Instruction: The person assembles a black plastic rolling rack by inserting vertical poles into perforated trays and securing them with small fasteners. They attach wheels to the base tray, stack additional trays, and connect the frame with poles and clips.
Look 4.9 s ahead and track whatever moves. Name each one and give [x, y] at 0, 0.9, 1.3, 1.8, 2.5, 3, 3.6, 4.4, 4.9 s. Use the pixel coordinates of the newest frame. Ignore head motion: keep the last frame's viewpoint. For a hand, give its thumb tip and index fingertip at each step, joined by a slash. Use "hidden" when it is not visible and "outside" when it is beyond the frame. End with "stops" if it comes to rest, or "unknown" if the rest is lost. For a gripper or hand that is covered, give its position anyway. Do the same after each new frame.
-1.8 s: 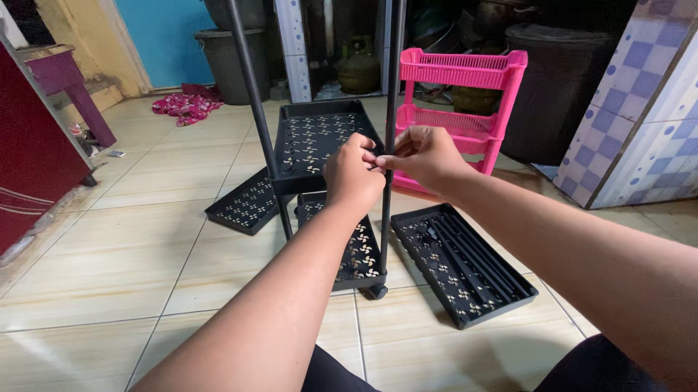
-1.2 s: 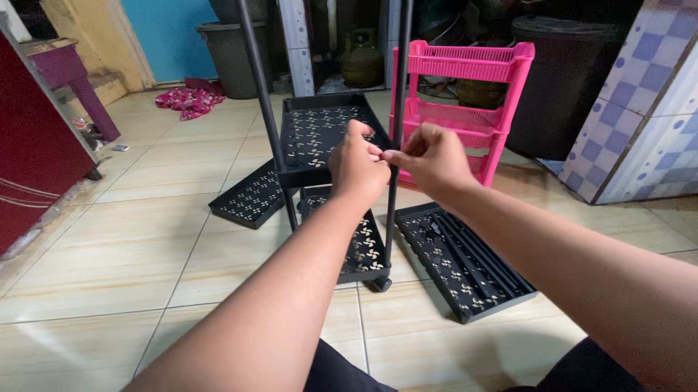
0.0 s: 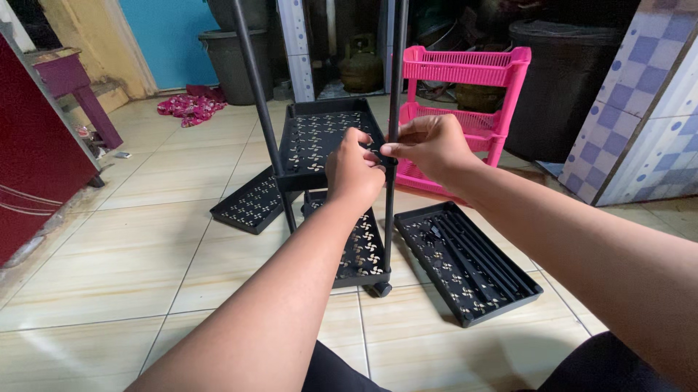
black plastic rolling rack: [330, 180] [338, 177] stops
black pole: [396, 78] [401, 80] [400, 85] [396, 82] [395, 77] [395, 75] [394, 85] [394, 94] [394, 99]
left hand: [379, 169]/[368, 143] [419, 58]/[410, 60] [415, 52]/[417, 50] [408, 111]/[395, 101] [403, 126]/[392, 115] [407, 133]/[397, 122] [398, 139]/[394, 122] [411, 114]/[398, 118] [408, 117]/[402, 110]
right hand: [389, 149]/[395, 140] [388, 155]/[386, 147] [386, 173]/[381, 160] stops

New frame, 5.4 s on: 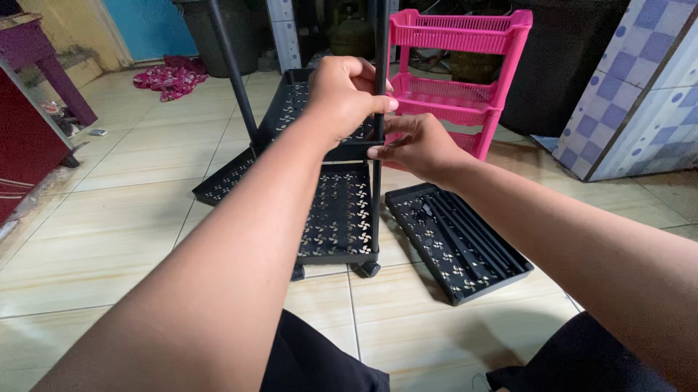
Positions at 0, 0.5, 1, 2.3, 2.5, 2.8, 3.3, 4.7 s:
black pole: [466, 240] [466, 240] [466, 240] [466, 240] [466, 240] [466, 240] [466, 240] [467, 194]
left hand: [392, 105]/[387, 88] [398, 101]/[392, 93] [392, 105]/[394, 87] [395, 76]/[371, 48] [413, 53]/[393, 43] [467, 170]/[455, 163] [452, 257]/[455, 264] [478, 205]/[467, 202]
right hand: [370, 154]/[365, 135] [370, 154]/[367, 138] [371, 155]/[369, 139] [370, 156]/[365, 133] [390, 158]/[396, 133] [447, 193]/[448, 188] [473, 250]/[481, 256] [470, 225]/[490, 229]

